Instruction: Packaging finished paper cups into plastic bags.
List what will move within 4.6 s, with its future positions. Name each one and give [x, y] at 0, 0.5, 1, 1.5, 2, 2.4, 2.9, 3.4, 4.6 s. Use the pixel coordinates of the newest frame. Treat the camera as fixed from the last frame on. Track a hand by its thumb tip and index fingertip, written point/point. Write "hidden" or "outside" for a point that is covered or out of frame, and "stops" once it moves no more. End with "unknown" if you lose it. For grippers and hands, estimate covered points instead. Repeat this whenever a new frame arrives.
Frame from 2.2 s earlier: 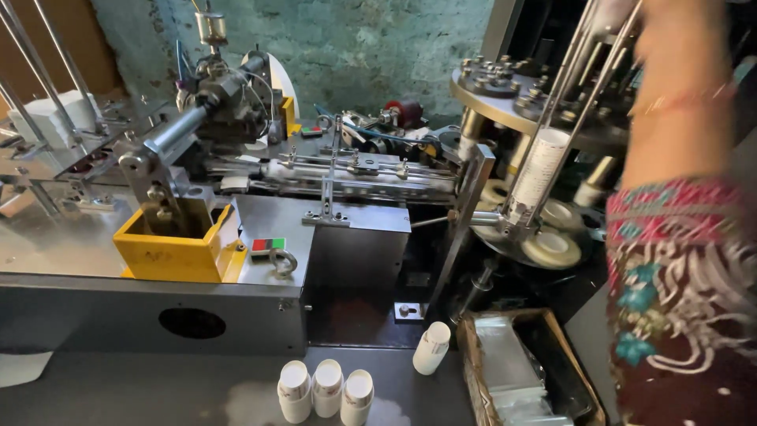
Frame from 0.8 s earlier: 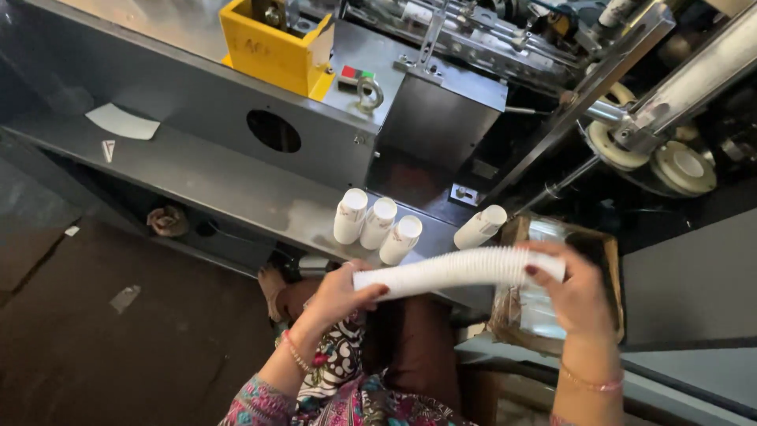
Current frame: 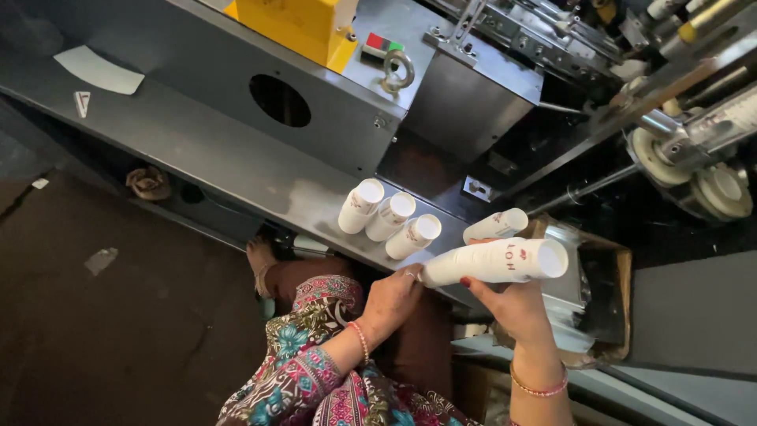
stack of white paper cups: [492, 262] [486, 242] [484, 247] [501, 293] [449, 256] [447, 252] [447, 245] [497, 231] [440, 251]
left hand: [419, 282]/[419, 268] [413, 276]/[425, 260] [418, 282]/[434, 265] [394, 279]/[404, 262] [396, 282]/[406, 264] [411, 278]/[426, 260] [414, 279]/[432, 259] [415, 273]/[427, 258] [403, 282]/[419, 264]
right hand: [464, 280]/[476, 248] [457, 262]/[469, 233] [452, 266]/[464, 238] [455, 301]/[463, 271] [423, 275]/[434, 261] [450, 271]/[462, 243] [445, 257]/[467, 232] [477, 245]/[500, 222] [442, 266]/[454, 237]

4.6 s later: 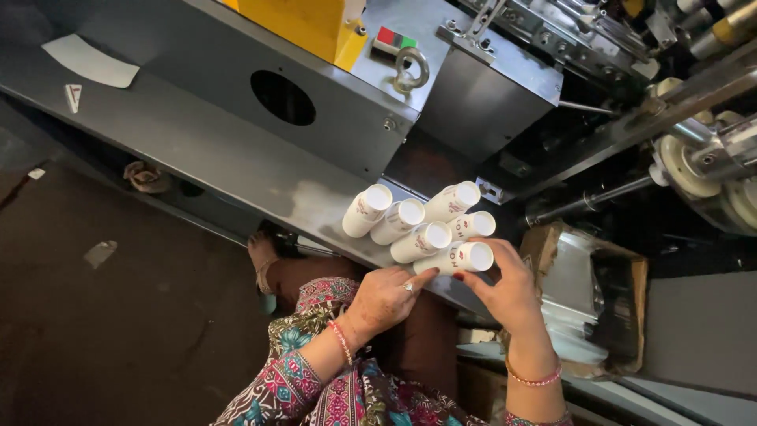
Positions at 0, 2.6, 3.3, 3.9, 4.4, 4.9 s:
stack of white paper cups: [457, 258] [490, 220] stops
stack of white paper cups: hidden [493, 261] [485, 288] [479, 255] [473, 247] [468, 247]
left hand: [416, 287]/[434, 270] [465, 276]/[466, 268] [457, 283]/[451, 267] [434, 272]/[431, 264] [432, 274]/[452, 255] [435, 276]/[453, 261]
right hand: [458, 273]/[471, 243] [570, 173]/[573, 154] [517, 282]/[517, 260] [481, 271]/[493, 236] [477, 262]/[488, 229] [473, 258]/[490, 228]

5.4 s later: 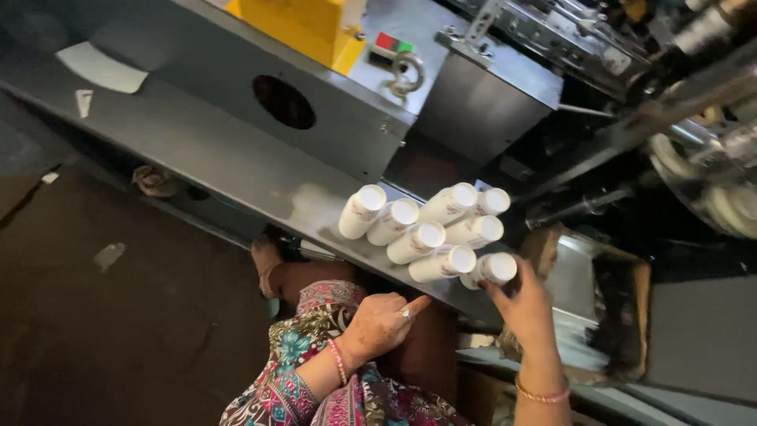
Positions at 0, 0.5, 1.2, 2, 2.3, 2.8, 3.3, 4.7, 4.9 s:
stack of white paper cups: [475, 232] [475, 232] [475, 232] [477, 228] [476, 272] [472, 280] [472, 280] [458, 300] [455, 300]
stack of white paper cups: [490, 271] [513, 242] stops
clear plastic bag: hidden hidden [551, 322] [422, 368] [423, 363] [445, 381] [452, 397] [500, 290] [495, 289]
left hand: [412, 316]/[427, 297] [410, 319]/[425, 302] [466, 311]/[470, 305] [437, 332]/[427, 329] [426, 330]/[427, 326] [440, 338]/[461, 320] [449, 351]/[436, 353] [437, 291]/[438, 282] [437, 290]/[439, 288]
right hand: [487, 283]/[508, 257] [550, 267]/[571, 251] [576, 338]/[571, 327] [482, 235]/[497, 225] [480, 277]/[500, 268] [453, 350]/[458, 333] [461, 348]/[465, 346] [458, 317]/[457, 310] [468, 341]/[467, 333]

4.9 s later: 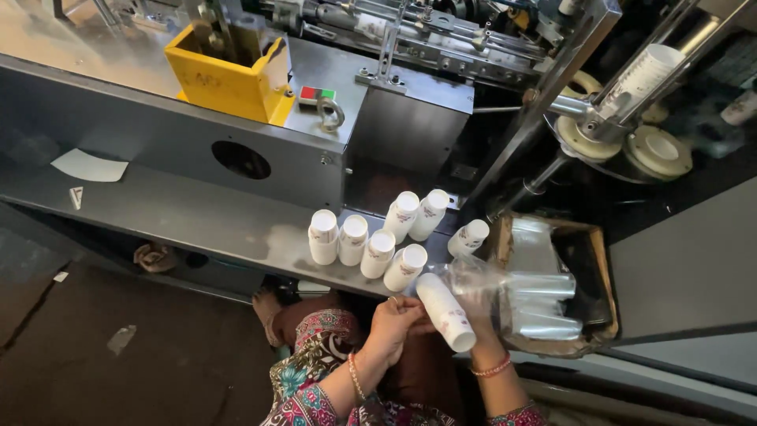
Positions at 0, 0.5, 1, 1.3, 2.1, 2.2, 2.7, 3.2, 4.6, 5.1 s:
stack of white paper cups: [445, 312] [444, 319] [437, 293] [447, 299] [446, 310] [441, 323] [448, 400] [544, 399] hidden hidden
clear plastic bag: [479, 293] [479, 283] [492, 273] [519, 282] [449, 302] [439, 318] [450, 389] [544, 393] hidden hidden
clear plastic bag: hidden hidden hidden hidden hidden hidden hidden hidden [464, 363] [425, 376]
left hand: [421, 306]/[424, 304] [425, 312]/[426, 310] [427, 308]/[425, 305] [433, 306]/[436, 307] [417, 318]/[420, 323] [416, 317]/[417, 316] [449, 353]/[460, 330] [447, 343]/[450, 344] [466, 339]/[452, 337] [414, 351]/[414, 347]
right hand: [469, 351]/[468, 343] [442, 275]/[445, 270] [472, 276]/[474, 267] [483, 285]/[479, 282] [451, 310]/[454, 293] [446, 314]/[449, 302] [471, 339]/[472, 336] [549, 389]/[556, 381] [479, 334]/[476, 330] [449, 351]/[433, 352]

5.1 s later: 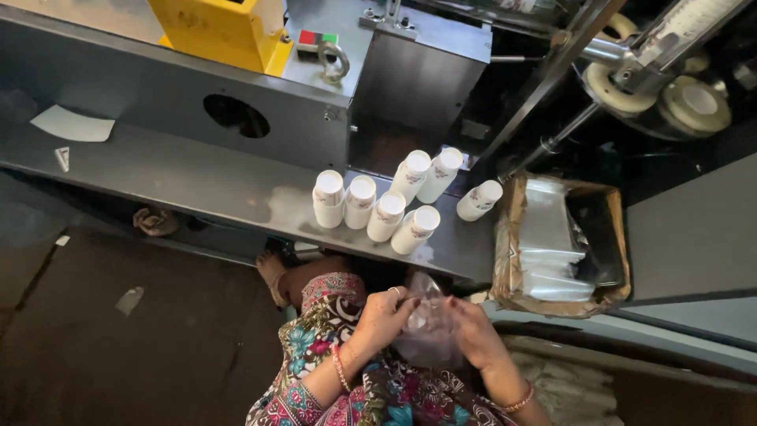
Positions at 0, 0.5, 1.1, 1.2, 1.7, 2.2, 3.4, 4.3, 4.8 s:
stack of white paper cups: [440, 174] [440, 174] [440, 174] [437, 172] [438, 238] [436, 237] [438, 265] [449, 357] hidden
clear plastic bag: [426, 325] [362, 305] [413, 323] [411, 330] [421, 348] [430, 340] [440, 260] [449, 346] hidden
clear plastic bag: hidden [440, 300] hidden hidden hidden hidden [407, 334] hidden hidden
left hand: [415, 302]/[415, 298] [350, 271]/[356, 271] [410, 286]/[411, 287] [415, 296]/[414, 297] [416, 316]/[430, 305] [419, 299]/[426, 277] [409, 278]/[411, 275] [455, 345]/[458, 321] [448, 295]/[439, 297]
right hand: [450, 301]/[434, 303] [457, 300]/[449, 302] [456, 204]/[456, 196] [446, 172]/[453, 160] [452, 246]/[465, 230] [449, 309]/[444, 306] [443, 258]/[443, 251] [478, 311]/[478, 302] [519, 343]/[523, 326]

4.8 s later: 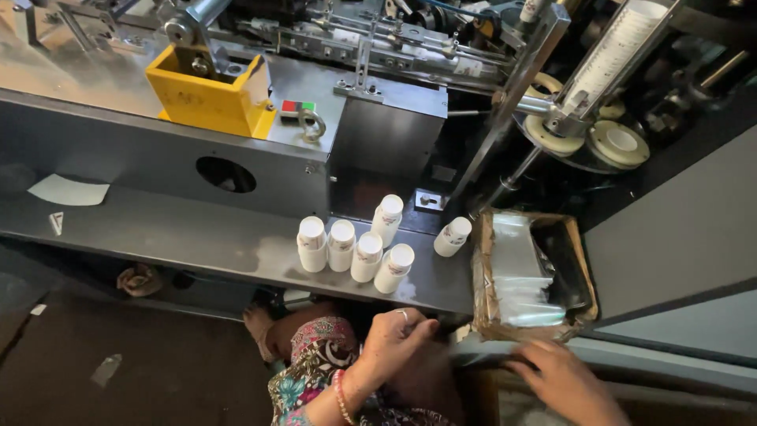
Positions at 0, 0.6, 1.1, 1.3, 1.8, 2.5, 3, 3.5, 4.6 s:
stack of white paper cups: [386, 219] [386, 219] [383, 216] [402, 225] [420, 277] [420, 277] [420, 277] [420, 316] hidden
clear plastic bag: hidden [413, 337] [416, 351] [416, 355] [425, 364] [431, 379] [461, 340] [420, 309] hidden
left hand: [435, 326]/[427, 329] [387, 303]/[388, 294] [401, 329]/[404, 326] [394, 335]/[400, 330] [406, 351]/[432, 333] [418, 344]/[403, 355] [415, 309]/[419, 308] [396, 312]/[397, 308] [429, 333]/[431, 329]
right hand: [509, 371]/[512, 354] [431, 330]/[425, 335] [390, 215]/[395, 201] [403, 230]/[411, 214] [446, 292]/[450, 277] [423, 343]/[427, 343] [448, 288]/[448, 290] [425, 297]/[425, 290] [502, 380]/[510, 369]

